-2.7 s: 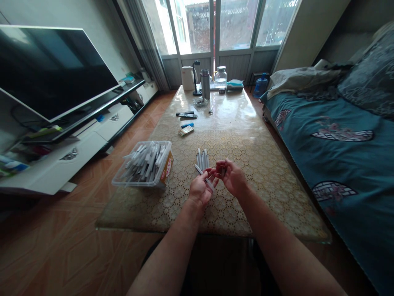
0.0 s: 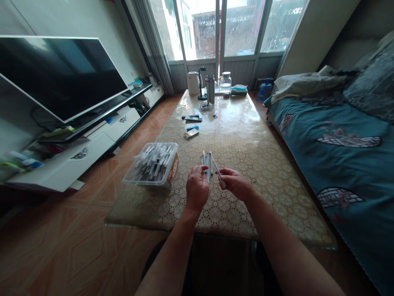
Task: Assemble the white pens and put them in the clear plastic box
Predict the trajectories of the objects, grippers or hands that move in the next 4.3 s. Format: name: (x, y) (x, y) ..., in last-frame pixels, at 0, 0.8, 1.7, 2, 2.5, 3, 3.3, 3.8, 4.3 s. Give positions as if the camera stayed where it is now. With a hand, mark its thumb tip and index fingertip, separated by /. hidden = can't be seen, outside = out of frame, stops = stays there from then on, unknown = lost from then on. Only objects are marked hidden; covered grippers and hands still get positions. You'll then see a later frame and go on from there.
white pen: (217, 169) (221, 175) (205, 165) (206, 165) (206, 164) (212, 178) (210, 181) (208, 170) (205, 169)
left hand: (205, 174)/(211, 168) (224, 179)/(224, 185) (211, 168)/(218, 172) (211, 167)/(219, 172) (209, 165)/(214, 172) (216, 172)/(216, 168) (216, 177)/(217, 175) (216, 169)/(217, 168) (209, 165)/(210, 169)
right hand: (220, 177)/(218, 174) (225, 162)/(224, 167) (213, 175)/(210, 176) (211, 173)/(206, 176) (210, 173)/(208, 178) (227, 172)/(225, 170) (223, 167)/(230, 177) (223, 166)/(227, 176) (220, 168)/(221, 176)

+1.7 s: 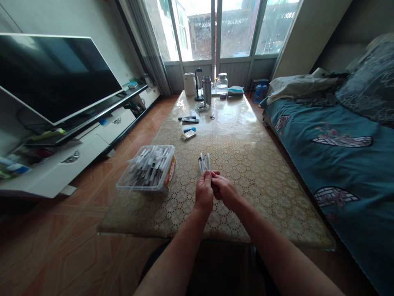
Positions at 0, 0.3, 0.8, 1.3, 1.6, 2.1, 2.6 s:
white pen: (203, 169) (204, 168) (203, 168) (210, 182) (208, 185) (206, 173) (202, 172)
left hand: (209, 171)/(216, 175) (209, 170)/(217, 175) (207, 168)/(213, 175) (215, 175)/(214, 171) (214, 181)/(215, 178) (214, 173)/(215, 171) (207, 168)/(208, 172)
right hand: (211, 178)/(208, 180) (209, 176)/(204, 180) (208, 176)/(206, 181) (225, 175)/(223, 173) (221, 169)/(228, 180) (221, 169)/(225, 178) (218, 171)/(219, 179)

